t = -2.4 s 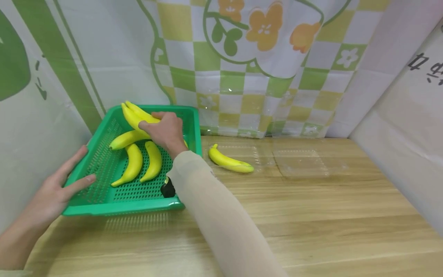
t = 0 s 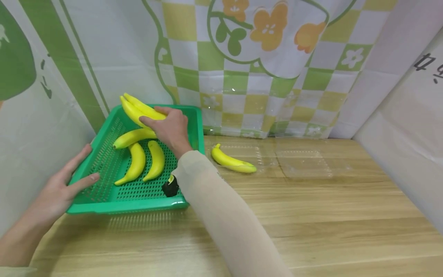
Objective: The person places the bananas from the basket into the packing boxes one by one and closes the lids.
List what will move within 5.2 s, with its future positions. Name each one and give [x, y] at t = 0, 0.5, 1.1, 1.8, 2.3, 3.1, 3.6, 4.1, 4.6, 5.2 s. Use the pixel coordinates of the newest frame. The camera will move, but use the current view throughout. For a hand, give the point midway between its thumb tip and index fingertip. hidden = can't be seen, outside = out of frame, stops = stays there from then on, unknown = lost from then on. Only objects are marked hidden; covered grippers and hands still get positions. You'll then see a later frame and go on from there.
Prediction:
pair of yellow bananas: [142, 112] [143, 109] [145, 103] [148, 101] [161, 102] [176, 105] [189, 110] [203, 116] [213, 123] [227, 124]
right hand: [144, 113] [145, 109] [147, 104] [150, 101] [163, 101] [177, 104] [188, 108] [202, 115] [211, 123] [224, 124]

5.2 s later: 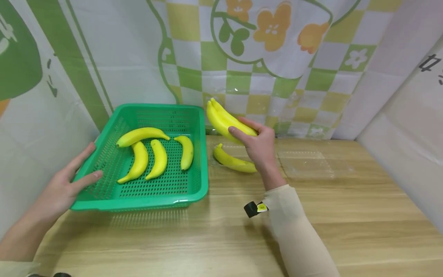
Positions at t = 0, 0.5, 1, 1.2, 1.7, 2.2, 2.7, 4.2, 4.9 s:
pair of yellow bananas: [230, 124] [236, 126] [242, 129] [242, 134] [243, 141] [243, 145] [242, 149] stops
right hand: [227, 124] [233, 125] [238, 130] [238, 133] [238, 139] [238, 143] [237, 146] [237, 149] [240, 142]

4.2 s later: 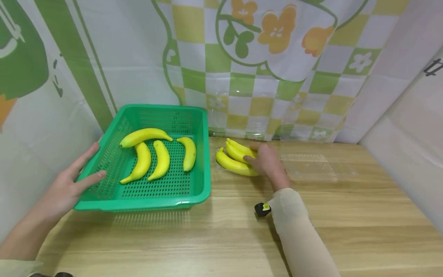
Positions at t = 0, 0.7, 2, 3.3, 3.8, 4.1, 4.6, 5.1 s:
right hand: [240, 151] [242, 144] [241, 139] [221, 127] [208, 115] [200, 109] [188, 102] [177, 100]

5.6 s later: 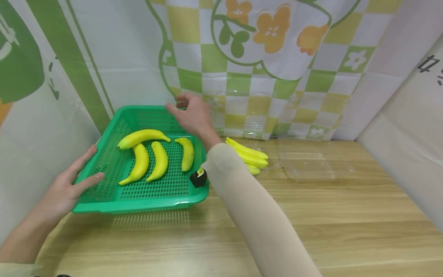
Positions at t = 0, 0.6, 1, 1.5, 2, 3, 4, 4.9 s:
single yellow banana: [188, 152] [188, 152] [188, 152] [188, 152] [188, 152] [188, 152] [168, 146] [174, 146]
right hand: [166, 103] [160, 109] [161, 113] [167, 122] [166, 131] [169, 143] [174, 149] [172, 140]

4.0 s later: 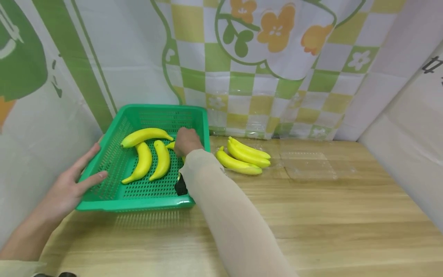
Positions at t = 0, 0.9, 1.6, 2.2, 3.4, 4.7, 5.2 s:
single yellow banana: [173, 146] [180, 146] [177, 136] [173, 133] [185, 126] [200, 126] [211, 126]
right hand: [176, 148] [175, 139] [168, 127] [166, 124] [176, 118] [189, 117] [198, 116]

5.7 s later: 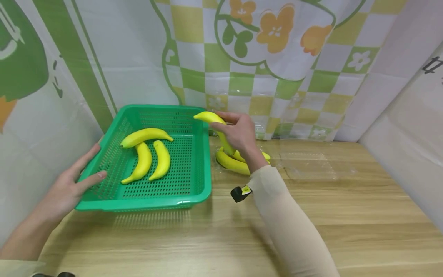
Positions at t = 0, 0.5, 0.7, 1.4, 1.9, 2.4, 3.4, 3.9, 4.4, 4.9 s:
single yellow banana: [220, 129] [232, 132] [237, 134] [250, 138] [259, 137] [258, 138] [248, 143] [247, 146] [249, 146] [253, 149]
right hand: [207, 119] [219, 122] [225, 124] [239, 128] [248, 126] [247, 130] [241, 139] [241, 142] [242, 141] [252, 127]

